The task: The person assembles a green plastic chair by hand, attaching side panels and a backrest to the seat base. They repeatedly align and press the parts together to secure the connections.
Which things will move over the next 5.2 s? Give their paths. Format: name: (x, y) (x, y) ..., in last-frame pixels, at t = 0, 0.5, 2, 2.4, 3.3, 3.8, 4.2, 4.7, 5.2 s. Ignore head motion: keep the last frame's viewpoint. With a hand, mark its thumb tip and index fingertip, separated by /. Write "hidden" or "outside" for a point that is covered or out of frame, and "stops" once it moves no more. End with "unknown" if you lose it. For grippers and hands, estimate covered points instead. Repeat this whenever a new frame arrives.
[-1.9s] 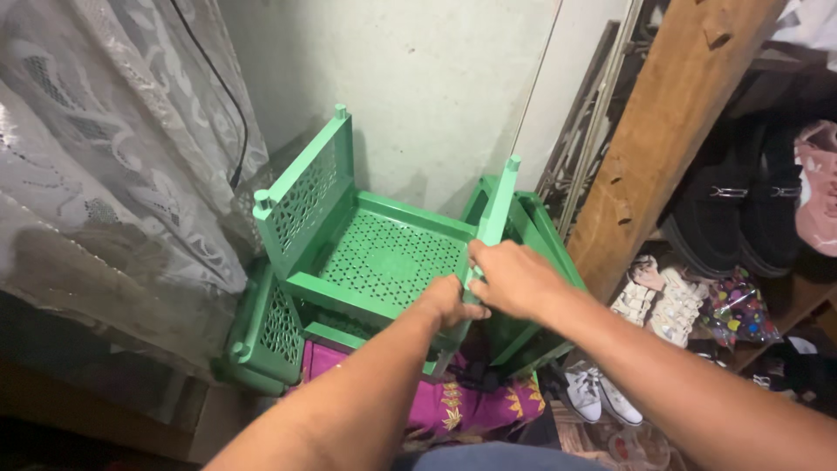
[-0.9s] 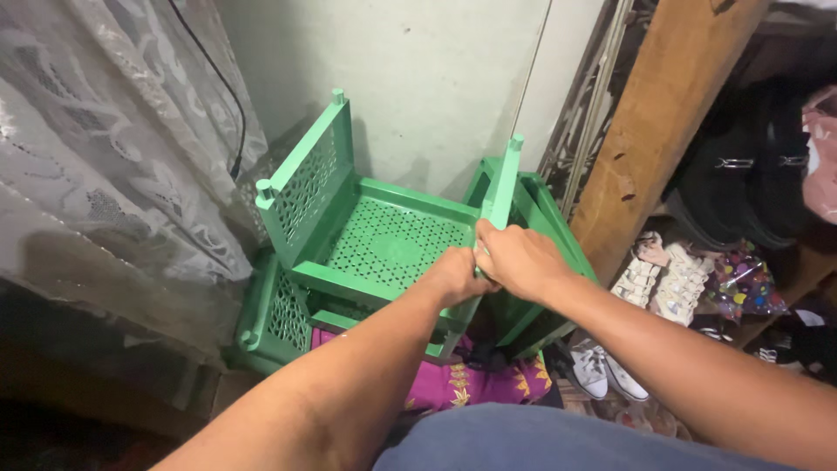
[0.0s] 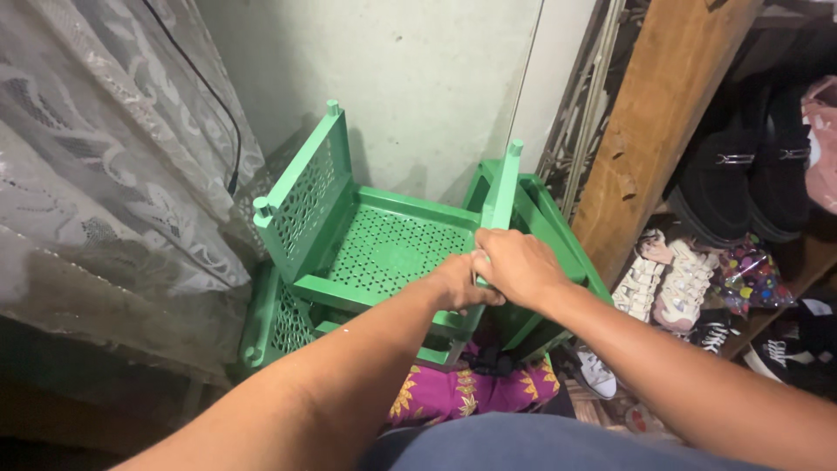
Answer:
left hand: (502, 302)/(494, 278) (503, 304)/(480, 294) (495, 306)/(484, 281) (499, 306)/(495, 291) (498, 307)/(488, 292) (497, 304)/(487, 287) (498, 304)/(487, 291) (498, 305)/(488, 287) (498, 305)/(493, 284)
right hand: (484, 254)/(495, 252) (479, 265)/(489, 251) (486, 279)/(496, 259) (478, 265)/(490, 253) (483, 261)/(492, 251) (477, 267)/(491, 250) stops

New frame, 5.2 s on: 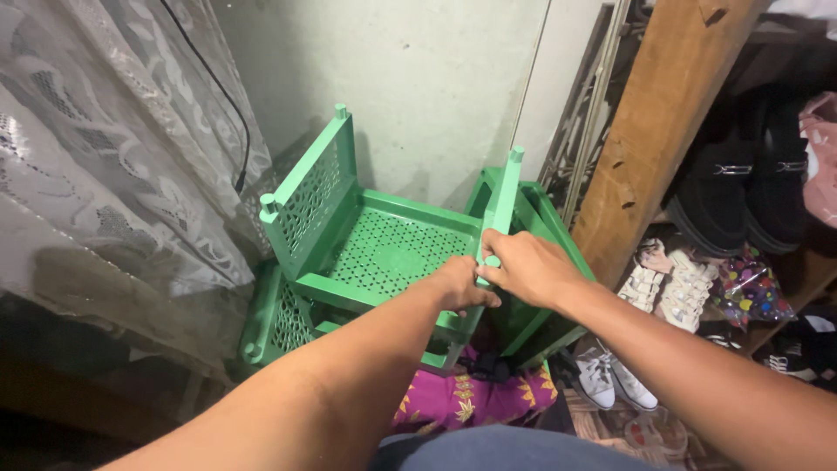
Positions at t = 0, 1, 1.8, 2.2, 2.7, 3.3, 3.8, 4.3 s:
green plastic chair assembly with perforated base and lattice side panels: (391, 262) (387, 259) (391, 249) (387, 253) (384, 256) (385, 253) (393, 251) (395, 237)
right hand: (482, 268)/(494, 251) (476, 255)/(482, 241) (480, 260)/(488, 244) (479, 257)/(490, 245) (473, 255)/(488, 248) (482, 266)/(486, 245) (483, 258)/(493, 246) (463, 276)/(484, 245)

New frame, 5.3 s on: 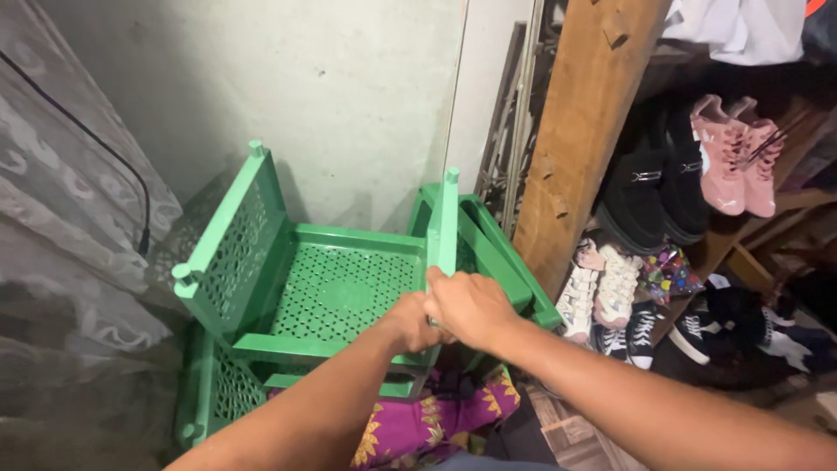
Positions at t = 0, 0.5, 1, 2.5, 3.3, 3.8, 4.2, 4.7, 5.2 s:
green plastic chair assembly with perforated base and lattice side panels: (336, 302) (346, 298) (345, 301) (346, 312) (381, 306) (360, 309) (350, 306) stops
left hand: (450, 338)/(447, 323) (455, 339)/(438, 333) (453, 339)/(447, 326) (460, 326)/(435, 325) (446, 326)/(425, 323) (450, 325)/(428, 319) (454, 334)/(432, 320) (451, 331)/(436, 315) (450, 337)/(435, 323)
right hand: (431, 301)/(443, 290) (440, 302)/(447, 291) (433, 296)/(441, 290) (436, 298)/(446, 287) (445, 314)/(442, 291) (427, 298)/(437, 284) (436, 286)/(448, 284) (428, 302)/(442, 284) (430, 306)/(444, 298)

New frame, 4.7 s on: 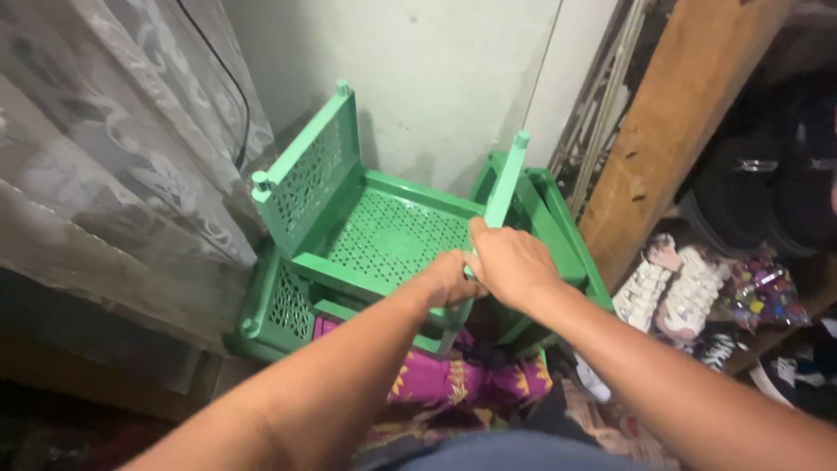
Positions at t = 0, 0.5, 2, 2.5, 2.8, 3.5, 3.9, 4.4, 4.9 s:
left hand: (487, 293)/(476, 275) (485, 298)/(473, 283) (482, 293)/(461, 279) (482, 291)/(464, 272) (482, 292)/(463, 272) (483, 293)/(464, 271) (485, 290)/(467, 271) (480, 290)/(462, 276) (462, 285)/(448, 277)
right hand: (469, 254)/(487, 240) (470, 258)/(486, 255) (466, 252)/(482, 251) (462, 261)/(473, 244) (471, 260)/(479, 240) (464, 241)/(476, 235) (459, 247)/(482, 257) (468, 240)/(480, 234) (455, 271)/(461, 244)

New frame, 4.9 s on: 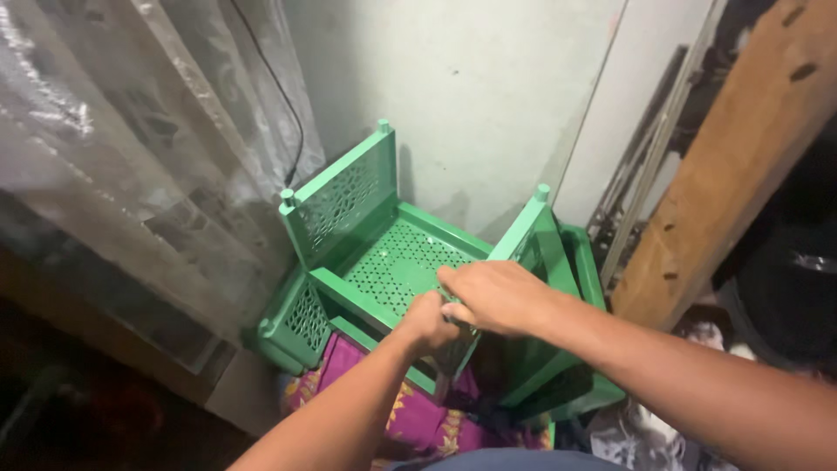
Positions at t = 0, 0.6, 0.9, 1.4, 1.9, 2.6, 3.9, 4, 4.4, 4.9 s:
green plastic chair assembly with perforated base and lattice side panels: (400, 279) (436, 290) (434, 290) (446, 286) (425, 289) (388, 271) (397, 276) (406, 264) (428, 282) (431, 284)
left hand: (462, 329)/(451, 319) (449, 317)/(431, 312) (439, 319)/(422, 318) (454, 319)/(433, 318) (466, 334)/(448, 317) (471, 338)/(463, 317) (463, 339)/(454, 325) (464, 338)/(457, 321) (475, 334)/(448, 324) (469, 272)/(457, 281)
right hand: (446, 310)/(458, 286) (445, 300)/(447, 283) (451, 304)/(450, 286) (459, 312)/(452, 291) (444, 295)/(456, 279) (447, 287)/(467, 280) (444, 310)/(450, 289) (437, 286)/(448, 273) (477, 312)/(471, 284) (523, 235)/(513, 214)

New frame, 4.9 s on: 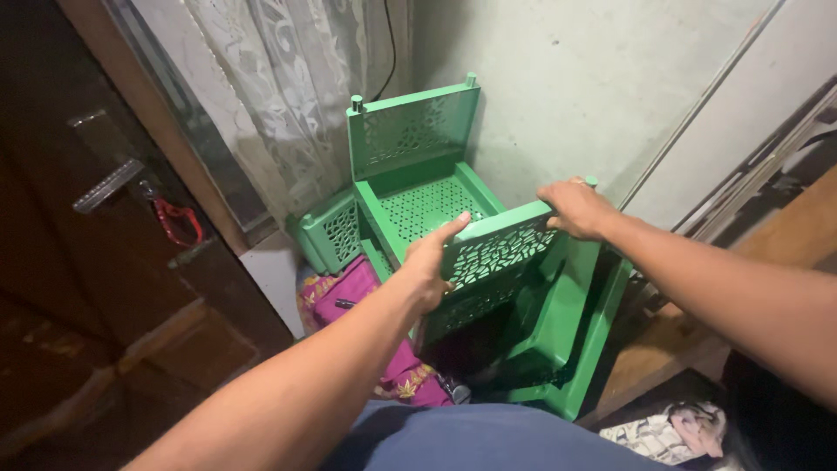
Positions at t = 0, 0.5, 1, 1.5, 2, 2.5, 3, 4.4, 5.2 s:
green plastic chair assembly with perforated base and lattice side panels: (438, 229) (441, 237) (431, 234) (401, 203) (370, 168) (379, 180) (382, 182) (419, 193) (397, 179)
left hand: (465, 221)/(459, 233) (435, 232)/(430, 242) (395, 233)/(394, 240) (358, 175)/(362, 182) (358, 124)/(352, 98) (410, 239)/(413, 219) (409, 243)/(417, 210) (426, 251)/(418, 208) (415, 243)/(420, 227)
right hand: (547, 226)/(546, 203) (534, 244)/(532, 222) (506, 275)/(511, 250) (427, 253)/(450, 234) (423, 212)/(435, 206) (438, 211)/(457, 211) (430, 216)/(452, 225) (445, 208)/(463, 208) (456, 213)/(474, 225)

